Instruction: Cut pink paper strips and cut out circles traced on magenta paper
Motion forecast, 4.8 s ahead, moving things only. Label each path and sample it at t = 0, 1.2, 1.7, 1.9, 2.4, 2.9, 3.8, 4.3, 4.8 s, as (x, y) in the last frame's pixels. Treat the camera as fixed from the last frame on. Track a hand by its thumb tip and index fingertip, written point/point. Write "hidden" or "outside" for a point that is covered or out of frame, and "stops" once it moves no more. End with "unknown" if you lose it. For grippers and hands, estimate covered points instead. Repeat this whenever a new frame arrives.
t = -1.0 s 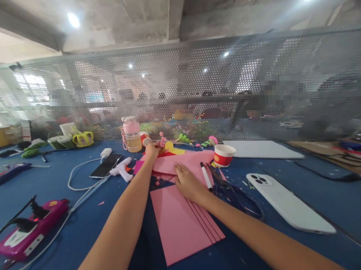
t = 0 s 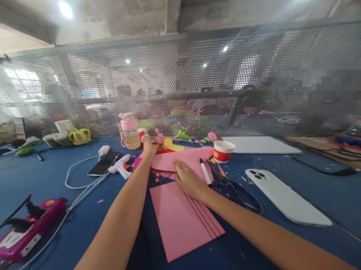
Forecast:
small pink paper craft: (160, 136) (159, 135) (155, 133) (156, 126) (188, 122) hidden hidden hidden hidden
right hand: (177, 173)/(173, 161) (177, 173)/(172, 162) (177, 173)/(172, 162) (177, 173)/(172, 162) (176, 172)/(173, 160) (176, 171)/(174, 158) (176, 171)/(173, 161) (179, 172)/(172, 165) (184, 167)/(182, 152)

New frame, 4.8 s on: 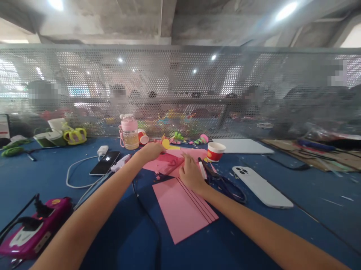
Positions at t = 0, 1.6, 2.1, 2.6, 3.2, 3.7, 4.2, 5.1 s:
red and white paper cup: (215, 151) (215, 151) (215, 151) (215, 151) (215, 151) (215, 151) (206, 146) (182, 133)
magenta paper sheet: hidden (158, 138) (155, 129) (148, 144) (152, 124) (161, 130) (174, 194) (176, 193)
large pink paper sheet: (180, 158) (186, 134) (189, 138) (228, 116) (180, 151) (181, 154) (190, 152) (190, 152)
left hand: (158, 152)/(165, 154) (156, 129)/(155, 132) (155, 123)/(149, 127) (153, 134)/(151, 137) (148, 115)/(148, 112) (158, 126)/(162, 118) (168, 184)/(183, 187) (182, 141)/(175, 125)
right hand: (183, 166)/(181, 152) (184, 151)/(183, 153) (193, 141)/(195, 143) (232, 120)/(232, 119) (184, 155)/(184, 153) (186, 158)/(189, 162) unknown

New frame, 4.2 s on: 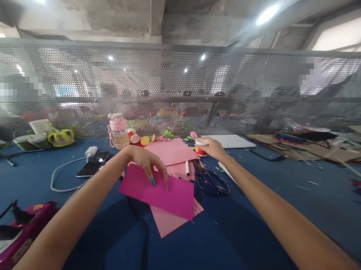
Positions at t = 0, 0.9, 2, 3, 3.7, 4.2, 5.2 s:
red and white paper cup: (191, 142) (168, 132) (173, 183) (174, 177) (175, 177) (170, 181) (205, 133)
white marker with black end: (187, 168) (187, 168) hidden (216, 122) (213, 135) (176, 165) (237, 121)
left hand: (155, 182)/(169, 184) (168, 139)/(163, 124) (182, 192)/(188, 158) (177, 155)/(180, 155) (166, 155)/(162, 160) (167, 193)/(165, 175) unknown

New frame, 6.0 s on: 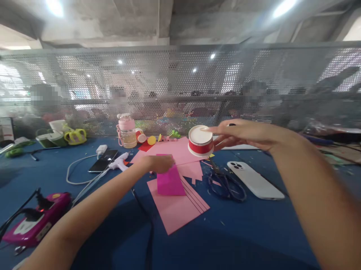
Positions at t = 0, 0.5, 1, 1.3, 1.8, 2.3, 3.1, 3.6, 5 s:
red and white paper cup: (201, 142) (183, 149) (159, 161) (168, 174) (175, 185) (180, 185) (190, 184) (182, 178) (180, 187)
white marker with black end: (232, 125) (208, 134) (188, 146) (190, 181) (213, 172) (212, 174) (213, 173) (210, 176) (219, 175)
right hand: (206, 135)/(212, 137) (188, 139)/(196, 140) (173, 146)/(183, 146) (183, 188)/(179, 181) (201, 173)/(205, 174) (201, 174)/(207, 176) (202, 173)/(205, 175) (199, 176)/(201, 176) (214, 169)/(205, 175)

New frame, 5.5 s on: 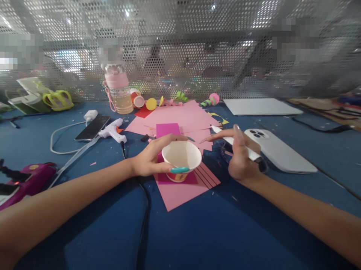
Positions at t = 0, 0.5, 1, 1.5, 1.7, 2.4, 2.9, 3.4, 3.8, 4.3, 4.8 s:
white marker with black end: (237, 144) (299, 165) (234, 206) (227, 208) (224, 209) (216, 209) (227, 204) (225, 193) (224, 184) (216, 169) (216, 152)
right hand: (237, 134)/(210, 142) (289, 144)/(263, 158) (199, 187)/(211, 206) unknown

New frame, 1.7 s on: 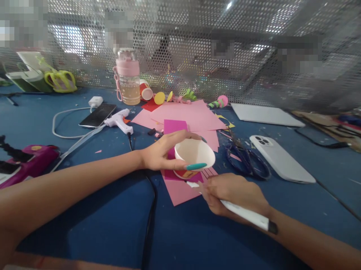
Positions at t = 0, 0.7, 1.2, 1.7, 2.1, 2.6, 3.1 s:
white marker with black end: (232, 207) (220, 207) (232, 203) (232, 192) (232, 183) (227, 169) (228, 152)
right hand: (200, 182)/(214, 198) (192, 186)/(207, 202) (202, 179)/(215, 197) unknown

